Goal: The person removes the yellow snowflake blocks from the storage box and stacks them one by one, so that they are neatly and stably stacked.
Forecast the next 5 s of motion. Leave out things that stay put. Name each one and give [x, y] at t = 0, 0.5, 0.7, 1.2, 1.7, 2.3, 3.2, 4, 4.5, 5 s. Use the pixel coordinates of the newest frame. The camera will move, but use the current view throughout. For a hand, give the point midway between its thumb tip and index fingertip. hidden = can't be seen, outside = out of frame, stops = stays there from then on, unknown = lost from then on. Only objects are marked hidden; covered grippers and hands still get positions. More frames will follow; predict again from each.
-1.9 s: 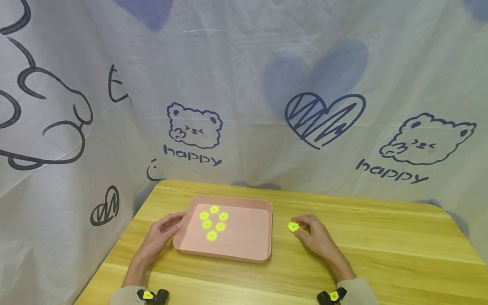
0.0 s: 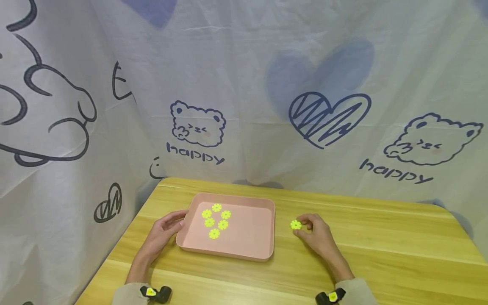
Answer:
right hand: [292, 222] [292, 222] [292, 222] [292, 222] [292, 222] [292, 222] [273, 217] [238, 217] [226, 218] [223, 221]

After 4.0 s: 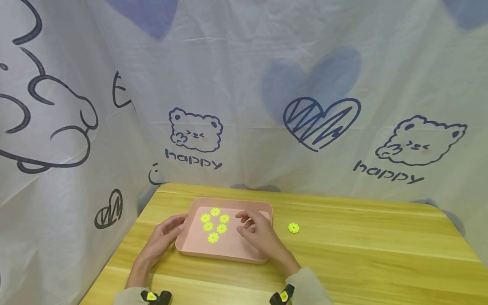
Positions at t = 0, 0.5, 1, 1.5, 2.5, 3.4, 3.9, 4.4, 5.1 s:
yellow snowflake block: [222, 229] [222, 229] [222, 229] [227, 228] [256, 226] [285, 222] [290, 221] [299, 221] [295, 226]
right hand: [236, 219] [225, 221] [222, 224] [227, 223] [253, 220] [281, 217] [285, 218] [293, 218] [291, 222]

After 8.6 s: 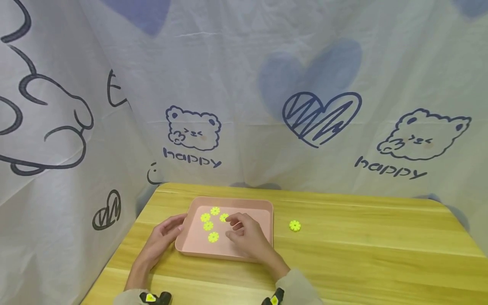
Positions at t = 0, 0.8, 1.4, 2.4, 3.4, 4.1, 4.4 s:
yellow snowflake block: [213, 237] [214, 237] [220, 233] [250, 225] [276, 221] [291, 219] [295, 219]
right hand: [226, 223] [214, 233] [220, 225] [249, 219] [272, 218] [286, 216] [290, 217]

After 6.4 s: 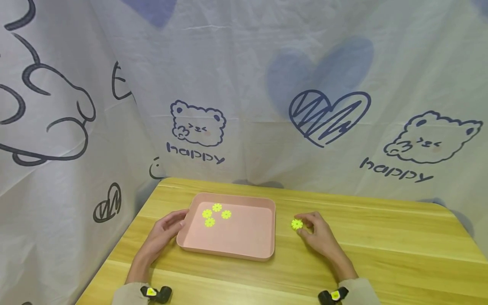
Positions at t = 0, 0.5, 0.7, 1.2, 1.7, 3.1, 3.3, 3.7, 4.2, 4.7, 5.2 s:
yellow snowflake block: [226, 214] [226, 214] [226, 214] [226, 214] [226, 214] [226, 214] [227, 214] [227, 217] [235, 216] [244, 219] [257, 216]
right hand: [292, 220] [292, 220] [293, 220] [293, 217] [276, 212] [227, 208] [226, 210] [226, 214] [233, 211] [242, 214] [255, 209]

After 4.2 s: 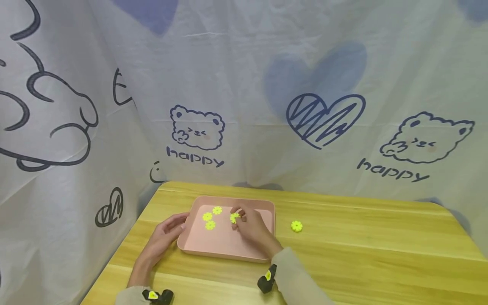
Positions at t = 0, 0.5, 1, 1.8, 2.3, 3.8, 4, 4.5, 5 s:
yellow snowflake block: [235, 218] [244, 221] [257, 217] [278, 219] [288, 221] [301, 223] [299, 223] stops
right hand: [233, 213] [242, 215] [255, 210] [274, 213] [284, 216] [295, 220] stops

